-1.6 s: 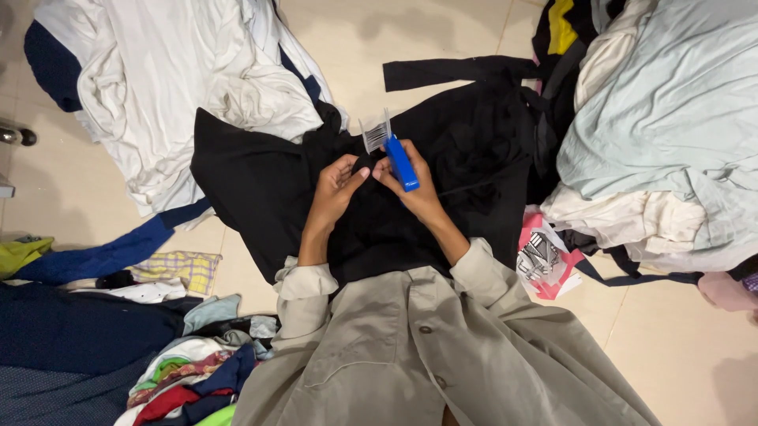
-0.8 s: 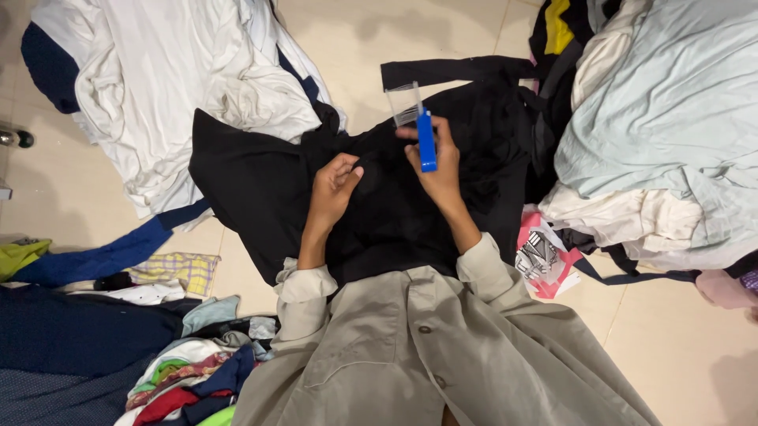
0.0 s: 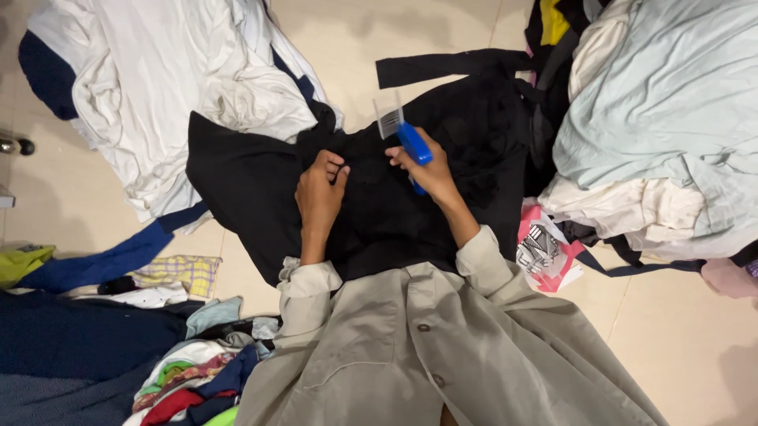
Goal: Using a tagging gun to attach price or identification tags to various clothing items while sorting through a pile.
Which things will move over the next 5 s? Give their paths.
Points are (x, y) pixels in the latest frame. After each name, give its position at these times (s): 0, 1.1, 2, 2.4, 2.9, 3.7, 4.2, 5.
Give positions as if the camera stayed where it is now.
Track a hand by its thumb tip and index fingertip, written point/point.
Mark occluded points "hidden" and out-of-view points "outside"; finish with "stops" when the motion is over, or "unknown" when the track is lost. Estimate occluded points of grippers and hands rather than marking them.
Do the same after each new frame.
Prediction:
blue tagging gun: (413, 144) (618, 276) (623, 268) (630, 254) (616, 251) (545, 191) (455, 186) (425, 180)
black-and-white striped tag: hidden hidden (577, 235) (586, 230) (573, 233) (489, 183) (413, 174) (396, 187)
left hand: (345, 171)/(341, 166) (580, 227)/(583, 229) (570, 230)/(564, 227) (570, 220)/(565, 224) (567, 222)/(562, 226) (494, 183)/(498, 175) (412, 168)/(406, 162) (385, 176)/(381, 168)
right hand: (394, 150)/(397, 135) (604, 271)/(611, 261) (612, 256)/(620, 255) (613, 234)/(626, 241) (591, 234)/(613, 242) (524, 182)/(538, 178) (439, 189)/(433, 184) (408, 186)/(407, 183)

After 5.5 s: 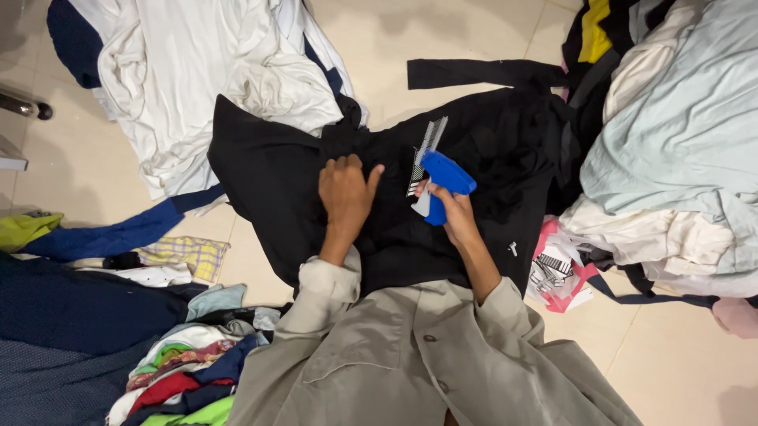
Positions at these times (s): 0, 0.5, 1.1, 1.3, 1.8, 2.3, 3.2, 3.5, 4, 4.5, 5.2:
blue tagging gun: (444, 178) (449, 181) (440, 189) stops
black-and-white striped tag: (416, 180) (417, 184) (406, 198) (407, 199) (405, 200) (405, 201) (405, 201) (404, 199) (402, 187) (400, 184) (407, 183)
left hand: (381, 168)/(360, 168) (376, 152)/(372, 172) (389, 160)/(381, 149) (390, 161)/(384, 151) (389, 163)/(384, 152) (389, 163)/(384, 151) (394, 171)/(396, 165) (402, 178)/(404, 173) (399, 177)/(398, 173) (395, 181)/(395, 176) (403, 182)/(404, 180)
right hand: (428, 181)/(425, 181) (431, 184)/(429, 181) (425, 196)/(421, 168) (430, 205)/(426, 170) (429, 204)/(422, 171) (428, 204)/(421, 168) (431, 201)/(420, 170) (424, 196)/(420, 188) (426, 202)/(417, 196) (426, 204)/(413, 202) (415, 195)/(416, 200)

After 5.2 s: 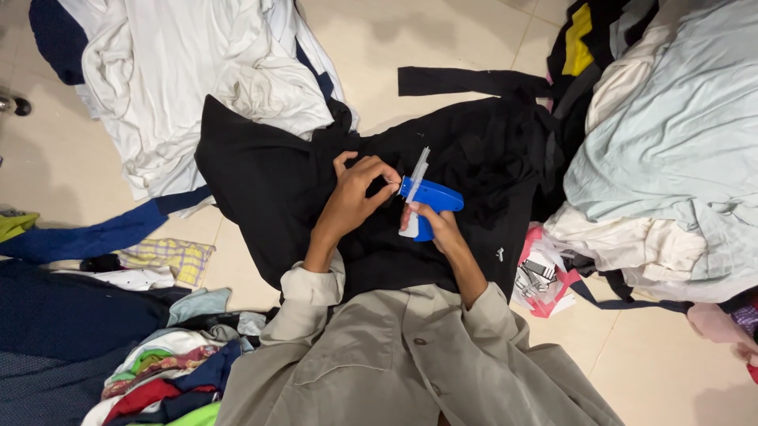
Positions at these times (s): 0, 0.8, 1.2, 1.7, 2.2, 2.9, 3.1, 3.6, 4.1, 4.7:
blue tagging gun: (429, 199) (433, 198) (430, 197) (432, 195) (432, 195) (439, 192) (440, 190) (441, 190) (433, 192) (463, 191)
black-and-white striped tag: (399, 188) (399, 185) (398, 186) (397, 183) (397, 180) (391, 180) (391, 185) (387, 189) (374, 181) (355, 167)
black long-sleeved top: (456, 163) (458, 162) (457, 161) (456, 161) (457, 160) (459, 159) (459, 158) (459, 159) (454, 159) (427, 163)
left hand: (396, 187)/(397, 186) (395, 185)/(394, 183) (394, 186)/(393, 184) (395, 184)/(396, 180) (395, 179)/(395, 179) (383, 171)/(381, 164) (382, 174)/(387, 166) (389, 182)/(385, 175) (380, 170)/(378, 168) (354, 156)/(350, 151)
right hand: (407, 201)/(408, 206) (412, 200)/(414, 228) (410, 199)/(411, 226) (409, 197)/(406, 209) (415, 200)/(407, 208) (423, 194)/(416, 199) (423, 191)/(414, 196) (423, 189)/(414, 200) (415, 189)/(410, 201) (441, 183)/(437, 189)

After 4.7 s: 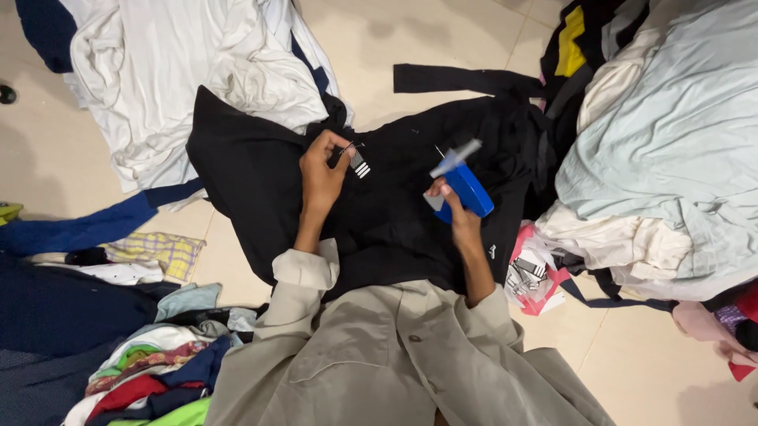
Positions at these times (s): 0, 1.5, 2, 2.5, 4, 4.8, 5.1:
blue tagging gun: (464, 192) (400, 229) stops
black-and-white striped tag: (359, 163) (353, 163) (353, 163) hidden hidden outside outside
black long-sleeved top: (426, 163) (426, 165) (415, 162) (399, 167) (213, 123) outside outside
left hand: (354, 153)/(350, 148) (339, 152)/(353, 128) (311, 129)/(313, 166) (295, 187)/(289, 171) (16, 129)/(21, 111) outside outside
right hand: (441, 183)/(436, 189) (451, 153)/(467, 114) (474, 126)/(469, 120) (486, 155)/(484, 137) (304, 42)/(285, 7) outside outside

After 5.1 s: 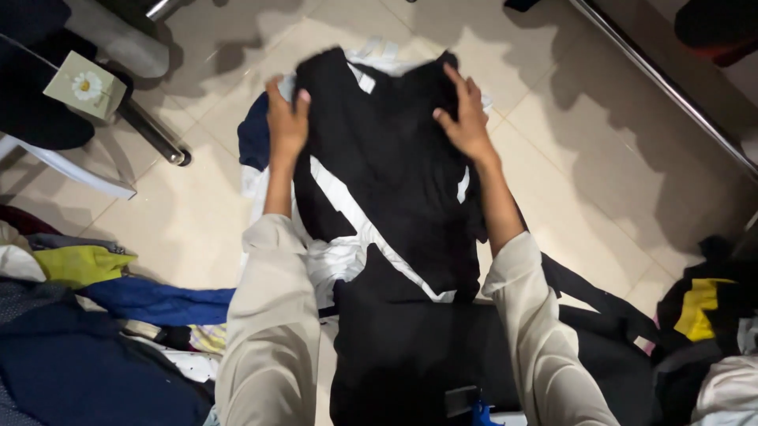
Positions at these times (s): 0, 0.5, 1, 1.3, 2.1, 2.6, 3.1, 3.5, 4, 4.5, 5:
black long-sleeved top: (385, 160) (395, 153) (394, 164) (383, 168) (372, 171) (366, 183) (377, 171) (375, 162) (378, 166) (373, 182) (379, 171)
left hand: (304, 95)/(280, 77) (360, 182)/(341, 170) (354, 199)/(355, 195) (286, 174)/(283, 169) (290, 208)/(273, 210) (239, 212)/(242, 211) (292, 192)/(283, 181) (273, 152)/(270, 153) (291, 160)/(285, 165) (253, 139)/(237, 131) (345, 237)/(336, 215)
right hand: (437, 117)/(448, 68) (428, 192)/(446, 167) (450, 219)/(459, 218) (472, 210)/(483, 194) (414, 259)/(407, 234) (433, 259)/(419, 232) (417, 244)/(421, 218) (391, 254)/(391, 223) (391, 255)/(391, 224) (390, 256)/(393, 224) (481, 243)/(483, 237)

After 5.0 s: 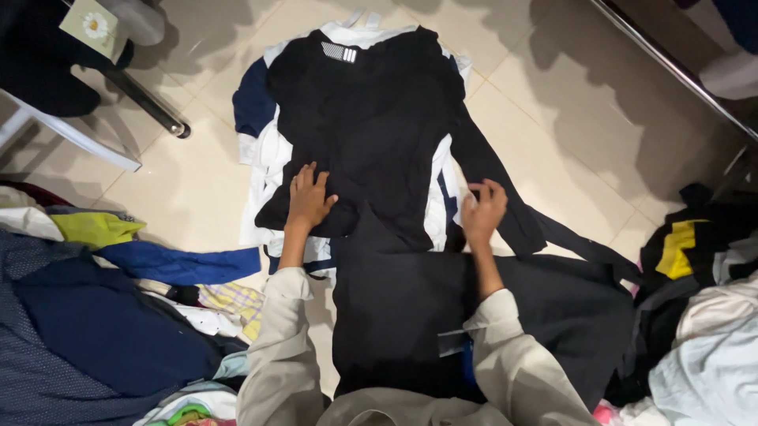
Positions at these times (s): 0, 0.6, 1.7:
black long-sleeved top: (365, 130) (355, 130) (354, 143)
left hand: (336, 196)/(326, 176) (348, 174)/(341, 152) (364, 155)/(363, 139)
right hand: (466, 195)/(468, 188) (493, 178)/(496, 179) (439, 169)/(437, 167)

